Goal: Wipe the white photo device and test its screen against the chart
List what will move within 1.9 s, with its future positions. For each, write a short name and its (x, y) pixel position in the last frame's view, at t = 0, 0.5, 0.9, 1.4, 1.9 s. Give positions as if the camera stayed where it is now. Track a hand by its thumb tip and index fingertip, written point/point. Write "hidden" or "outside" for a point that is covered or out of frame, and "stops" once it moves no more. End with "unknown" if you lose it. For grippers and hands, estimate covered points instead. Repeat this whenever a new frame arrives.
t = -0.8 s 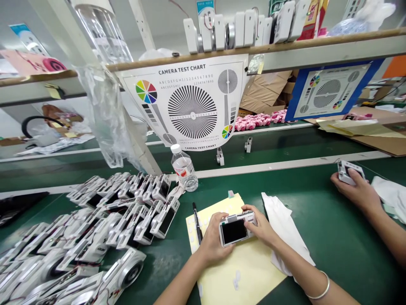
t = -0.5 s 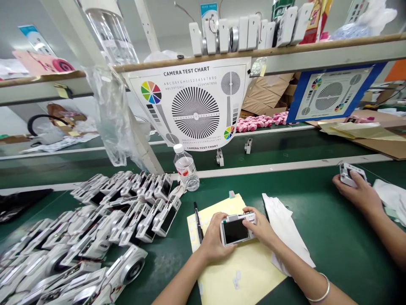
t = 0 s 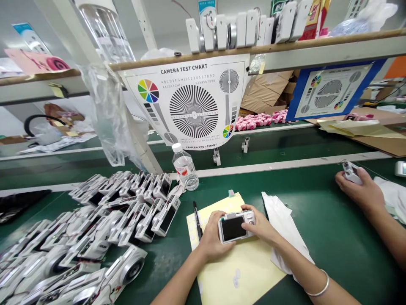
white digital camera: (237, 226) (236, 225) (237, 227) (234, 208) (310, 175)
left hand: (231, 240)/(227, 215) (230, 240)/(226, 215) (231, 240)/(229, 217) (229, 214)/(229, 197) (302, 183)/(306, 170)

